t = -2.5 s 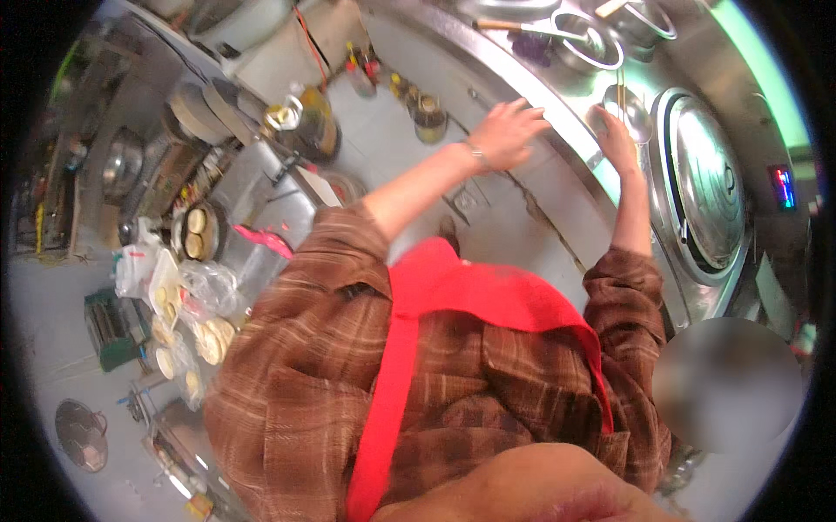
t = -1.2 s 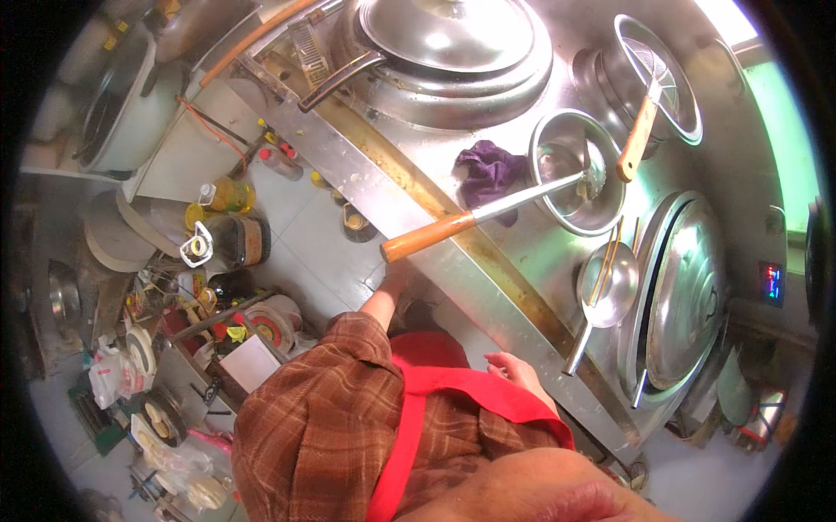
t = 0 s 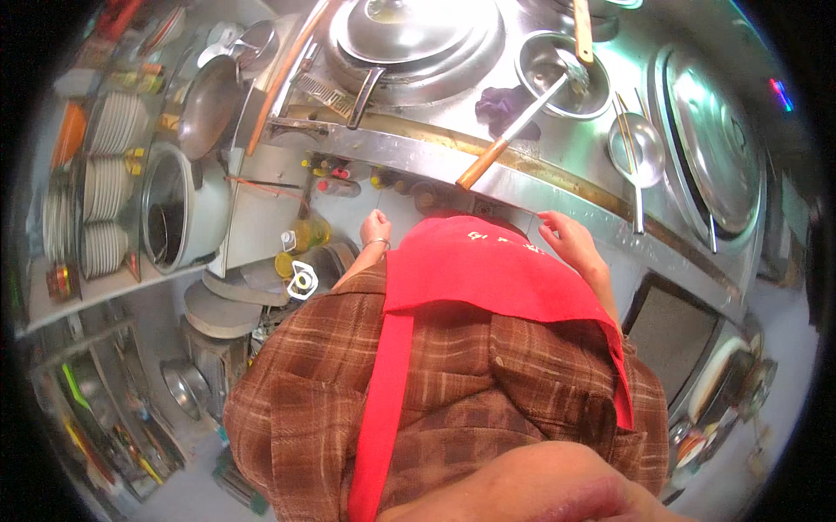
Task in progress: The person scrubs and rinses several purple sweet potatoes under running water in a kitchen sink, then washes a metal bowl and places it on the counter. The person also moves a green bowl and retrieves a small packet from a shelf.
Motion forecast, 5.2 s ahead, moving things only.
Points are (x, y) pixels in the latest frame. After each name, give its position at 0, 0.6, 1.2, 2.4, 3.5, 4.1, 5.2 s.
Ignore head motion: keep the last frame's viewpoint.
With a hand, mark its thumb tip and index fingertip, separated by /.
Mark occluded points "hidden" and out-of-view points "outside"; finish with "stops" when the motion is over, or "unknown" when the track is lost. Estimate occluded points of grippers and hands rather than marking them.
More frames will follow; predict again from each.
shallow steel basin: hidden (652, 469) (652, 469) (652, 469) (651, 449) (654, 445) (626, 504)
steel mixing bowl: hidden hidden hidden hidden (650, 445) (654, 430) (624, 500)
bunch of metal spoons: hidden hidden hidden (669, 470) (654, 456) (653, 450) (628, 511)
pale green enamel bowl: hidden (610, 507) (610, 507) (610, 507) (610, 507) (610, 507) outside
left hand: (381, 224)/(381, 224) (401, 234)/(409, 218) (587, 280)/(597, 274) (671, 404)/(670, 407) (675, 439)/(676, 435) (672, 426)/(673, 421) (639, 489)/(640, 487)
right hand: (543, 229)/(543, 218) (581, 274)/(573, 257) (615, 372)/(620, 366) (583, 452)/(579, 451) (602, 494)/(603, 490) (573, 513)/(575, 507) (578, 520)/(576, 519)

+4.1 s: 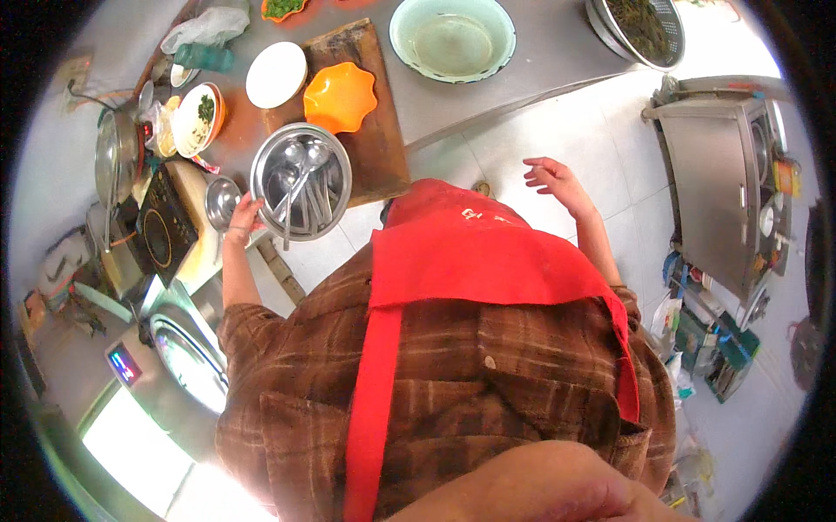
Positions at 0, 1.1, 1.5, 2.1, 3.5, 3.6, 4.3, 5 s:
shallow steel basin: (300, 181) outside outside outside outside stops
steel mixing bowl: (300, 185) outside outside outside hidden hidden hidden hidden
bunch of metal spoons: (302, 185) outside outside outside outside outside outside outside
pale green enamel bowl: (452, 35) outside (528, 44) (494, 43) (503, 28) stops
left hand: (263, 200)/(262, 191) (373, 32)/(371, 29) outside outside (394, 136)/(392, 128) (395, 143)/(394, 134) (377, 93)/(379, 81) (386, 80)/(392, 71)
right hand: (536, 168)/(526, 161) (566, 44)/(568, 46) (573, 83)/(567, 79) (559, 70)/(555, 75) (536, 1)/(530, 1) outside outside outside

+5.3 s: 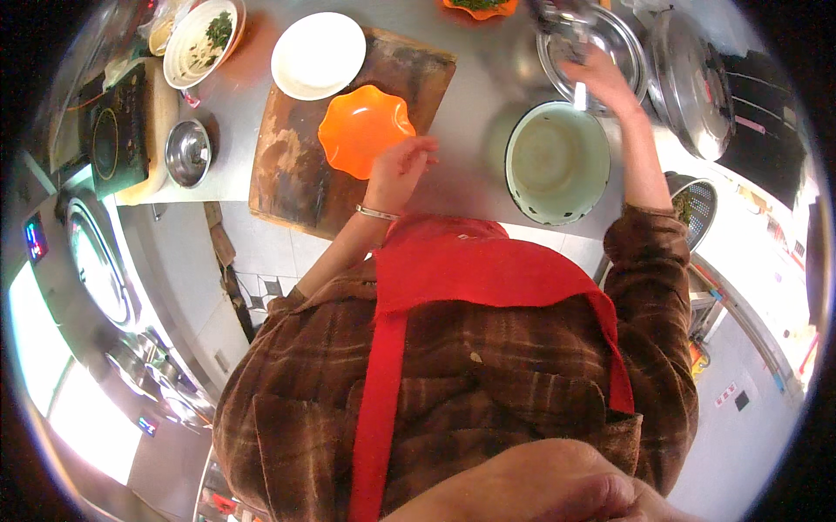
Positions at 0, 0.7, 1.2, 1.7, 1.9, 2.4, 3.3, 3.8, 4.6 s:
shallow steel basin: (594, 59) (594, 59) (594, 59) (605, 63) (618, 66) (601, 39) (654, 364) (607, 410) (670, 398)
bunch of metal spoons: (568, 37) (314, 56) (334, 61) (334, 61) (334, 61) (334, 61) (334, 61) hidden hidden
left hand: (423, 154)/(435, 145) (376, 190)/(384, 178) (399, 199)/(408, 188) (410, 199)/(418, 186) (414, 195)/(422, 183) (413, 200)/(422, 189) (585, 333)/(590, 328) (636, 360)/(636, 359) (684, 363)/(684, 363)
right hand: (564, 65)/(567, 55) (356, 57)/(355, 42) (587, 44)/(595, 39) (621, 70)/(635, 73) (628, 76)/(641, 88) (622, 71)/(624, 77) (651, 385)/(652, 379) (593, 428)/(594, 426) (667, 411)/(668, 414)

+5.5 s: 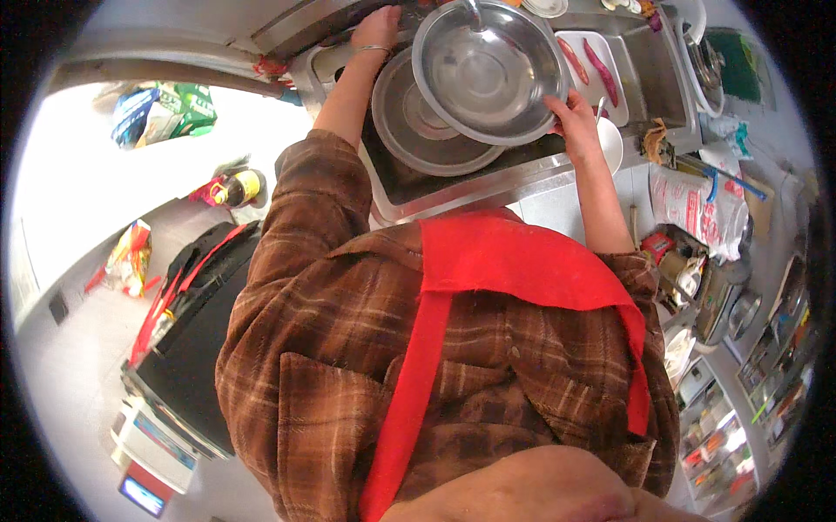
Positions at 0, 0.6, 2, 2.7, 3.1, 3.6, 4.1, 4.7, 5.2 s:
shallow steel basin: (490, 70) (486, 82) (479, 93) (479, 95) (481, 94) (481, 95) (481, 92) (454, 95) (417, 345)
left hand: (401, 10)/(392, 15) (389, 5)/(387, 12) (389, 7)/(383, 13) (391, 6)/(385, 16) (388, 6)/(383, 17) (389, 6)/(385, 17) (404, 19)/(390, 20) (431, 237)/(426, 220) (484, 393)/(477, 384)
right hand: (547, 97)/(545, 92) (544, 105)/(542, 99) (535, 114)/(534, 111) (535, 116)/(534, 113) (537, 115)/(536, 111) (537, 117)/(535, 113) (538, 120)/(536, 116) (520, 110)/(519, 100) (450, 311)/(441, 306)

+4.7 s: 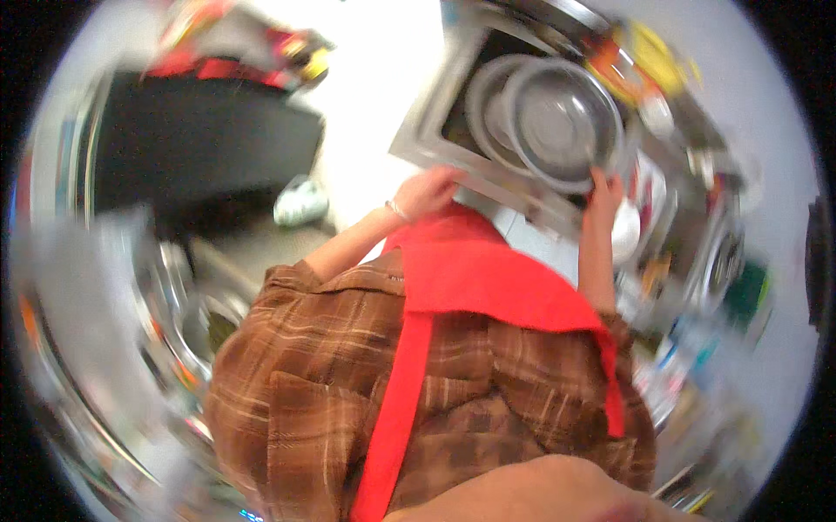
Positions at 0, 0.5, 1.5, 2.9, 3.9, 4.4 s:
shallow steel basin: (563, 124) (349, 284) (239, 466) (211, 461) stops
left hand: (453, 190)/(460, 177) (347, 379)/(345, 367) (330, 473)/(331, 470) (270, 479)/(270, 475) unknown
right hand: (594, 171)/(598, 167) (423, 247)/(420, 237) (226, 453)/(225, 453) (207, 451)/(209, 450) (208, 440)/(203, 438) (209, 441)/(204, 437)

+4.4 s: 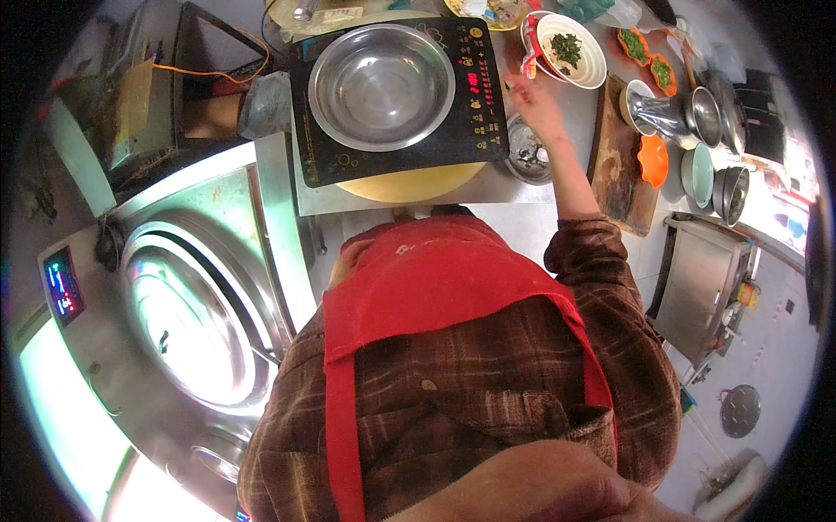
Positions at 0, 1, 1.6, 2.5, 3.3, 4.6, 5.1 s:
red and white soup mix packet: (532, 48) (526, 44) (514, 164) (573, 241) (617, 355) (680, 331) (692, 334)
right hand: (514, 92)/(508, 73) (545, 107)/(540, 84) (544, 229)/(534, 213) (596, 283)/(586, 268) (612, 360)/(618, 353) (622, 361)/(619, 357) (633, 361)/(629, 357)

